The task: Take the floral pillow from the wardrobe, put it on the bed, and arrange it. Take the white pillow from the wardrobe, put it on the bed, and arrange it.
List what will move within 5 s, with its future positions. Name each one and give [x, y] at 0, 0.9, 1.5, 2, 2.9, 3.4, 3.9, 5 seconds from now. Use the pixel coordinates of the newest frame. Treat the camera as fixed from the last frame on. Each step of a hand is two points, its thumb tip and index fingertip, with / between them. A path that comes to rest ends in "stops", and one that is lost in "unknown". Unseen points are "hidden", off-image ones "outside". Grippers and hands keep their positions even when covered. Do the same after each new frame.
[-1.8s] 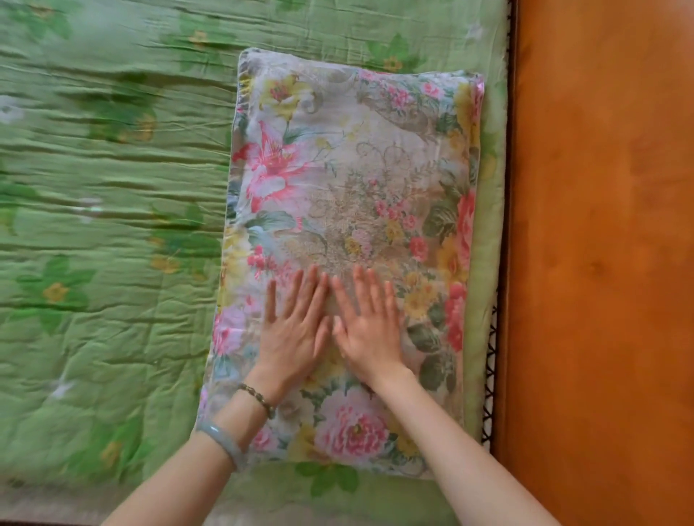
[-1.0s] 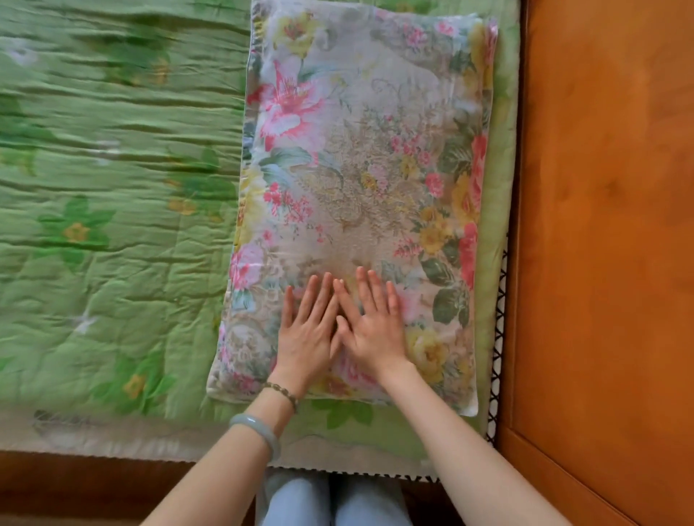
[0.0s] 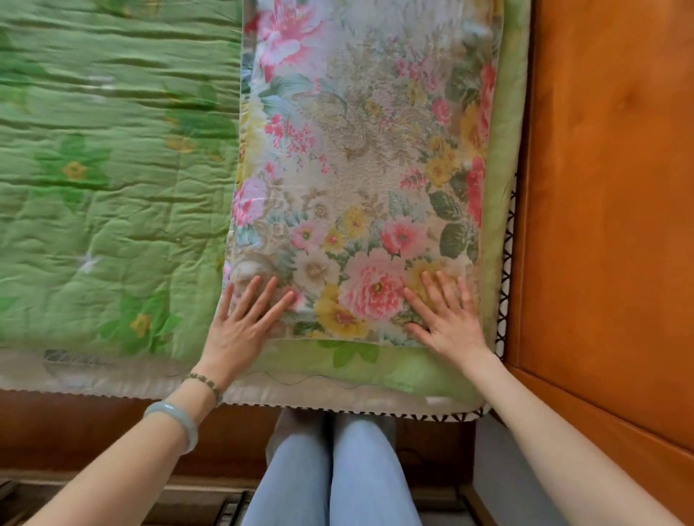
floral pillow: [363, 139] [371, 158] [381, 344] [381, 344] [381, 344] hidden hidden hidden
left hand: [270, 321]/[287, 291] [227, 341]/[217, 333] [236, 296]/[206, 222] unknown
right hand: [403, 323]/[406, 282] [465, 343]/[472, 337] [477, 315]/[489, 245] unknown

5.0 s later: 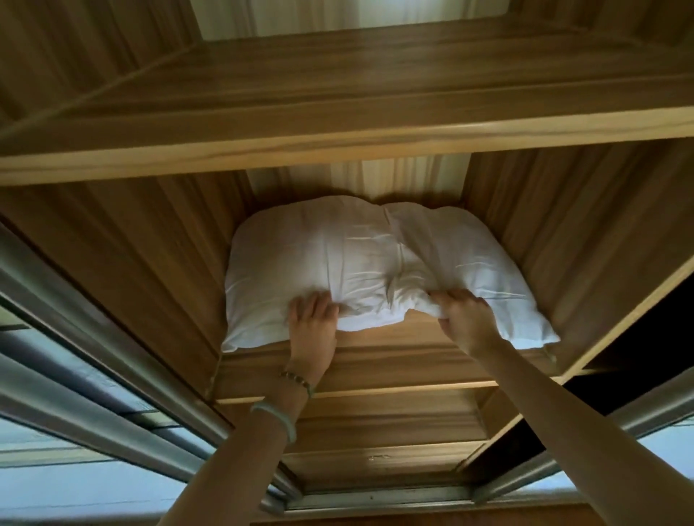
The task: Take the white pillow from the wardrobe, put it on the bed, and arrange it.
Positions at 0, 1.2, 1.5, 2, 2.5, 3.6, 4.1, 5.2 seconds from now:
white pillow: [380, 269] [387, 379] [382, 365] [359, 374] [399, 377] outside outside hidden
left hand: [320, 335]/[330, 320] [287, 361]/[264, 374] [276, 370]/[255, 353] [259, 353]/[234, 337] [325, 347]/[293, 306] outside outside outside
right hand: [448, 313]/[433, 296] [411, 365]/[406, 345] [400, 264]/[405, 262] [406, 286]/[409, 286] [504, 396]/[530, 365] outside unknown

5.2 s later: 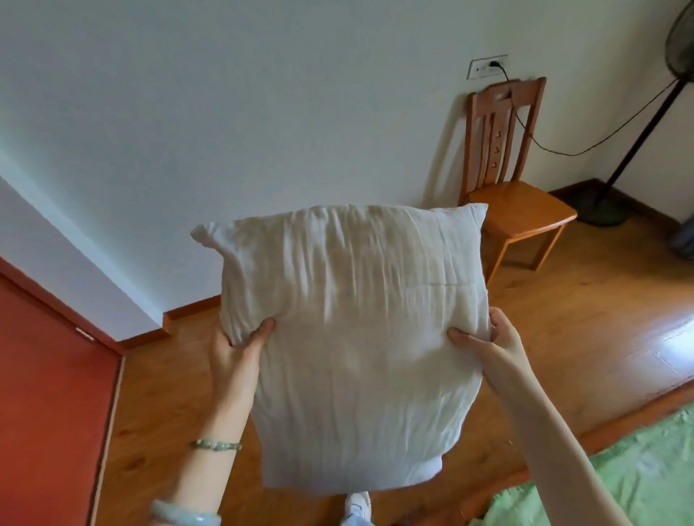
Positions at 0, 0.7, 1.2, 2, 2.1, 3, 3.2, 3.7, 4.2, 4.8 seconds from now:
white pillow: [358, 345] [500, 205] [619, 172] outside outside outside outside outside outside outside
left hand: [276, 319]/[250, 298] [462, 167]/[446, 157] [586, 137]/[582, 123] outside outside outside outside outside outside outside
right hand: [445, 331]/[460, 310] [565, 228]/[590, 227] [674, 195]/outside outside outside outside outside outside outside outside

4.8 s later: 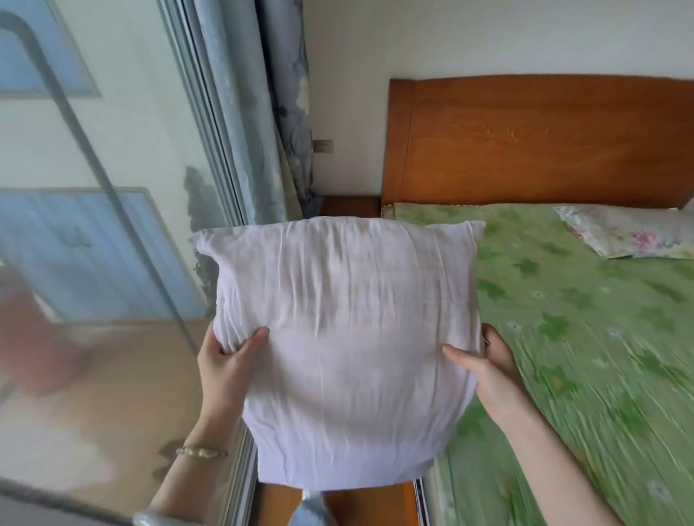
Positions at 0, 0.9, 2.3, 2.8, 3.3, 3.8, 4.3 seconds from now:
white pillow: [347, 352] [377, 189] [433, 105] [452, 156] [467, 178] [494, 207] [507, 224]
left hand: [265, 330]/[248, 313] [337, 171]/[331, 159] [418, 93]/[419, 85] [454, 134]/[457, 128] [480, 156]/[483, 153] [509, 192]/[511, 192] [532, 202]/[531, 208]
right hand: [441, 350]/[451, 326] [421, 199]/[432, 190] [446, 111]/[463, 116] [471, 165]/[484, 166] [490, 188]/[500, 190] [517, 217]/[526, 220] [557, 236]/[556, 244]

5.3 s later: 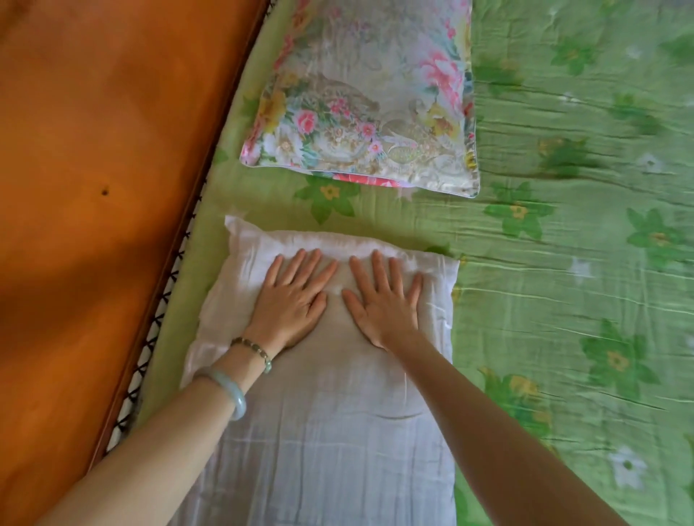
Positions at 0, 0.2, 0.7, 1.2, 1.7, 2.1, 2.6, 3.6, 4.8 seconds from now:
white pillow: [325, 401] [317, 417] [316, 452] [302, 487] [304, 479] [306, 475] [308, 490] outside [312, 462]
left hand: [325, 292]/[331, 264] [313, 317]/[309, 277] [313, 368]/[309, 329] outside/[288, 489] outside outside outside outside/[239, 497] [243, 365]/[238, 322]
right hand: [347, 288]/[358, 255] [359, 310]/[373, 269] [338, 369]/[352, 331] outside/[347, 479] outside outside outside outside/[330, 501] [397, 376]/[413, 340]

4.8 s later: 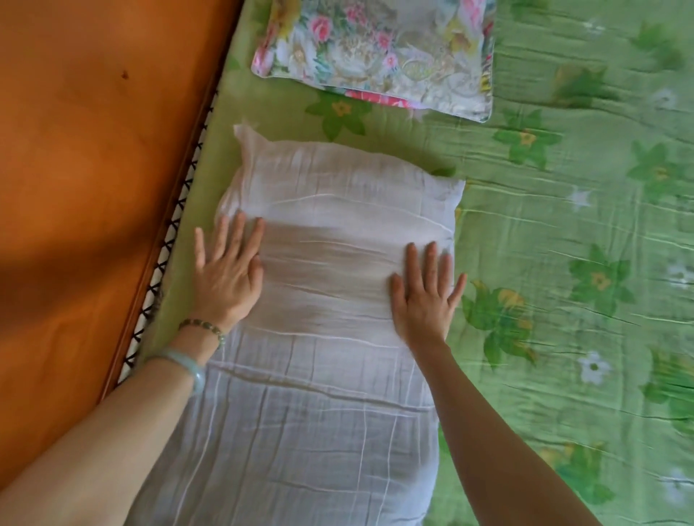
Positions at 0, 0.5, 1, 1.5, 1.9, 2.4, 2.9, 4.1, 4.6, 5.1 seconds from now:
white pillow: [320, 342] [321, 330] [326, 326] [323, 317] [326, 304] [327, 305] [325, 308] [307, 353] [297, 366] [301, 367]
left hand: [260, 258]/[254, 222] [297, 203]/[293, 171] [336, 151]/[334, 118] [282, 130]/[275, 147] [268, 126]/[261, 134] [240, 133]/[246, 159] [213, 155]/[224, 184] [175, 321]/[193, 346] [153, 400]/[153, 425] [155, 444]/[156, 459]
right hand: [398, 277]/[416, 247] [359, 209]/[369, 177] [350, 156]/[357, 125] [434, 163]/[429, 175] [428, 167]/[425, 169] [458, 169]/[448, 185] [462, 199]/[451, 205] [430, 357]/[418, 370] [389, 418]/[389, 443] [389, 484]/[387, 496]

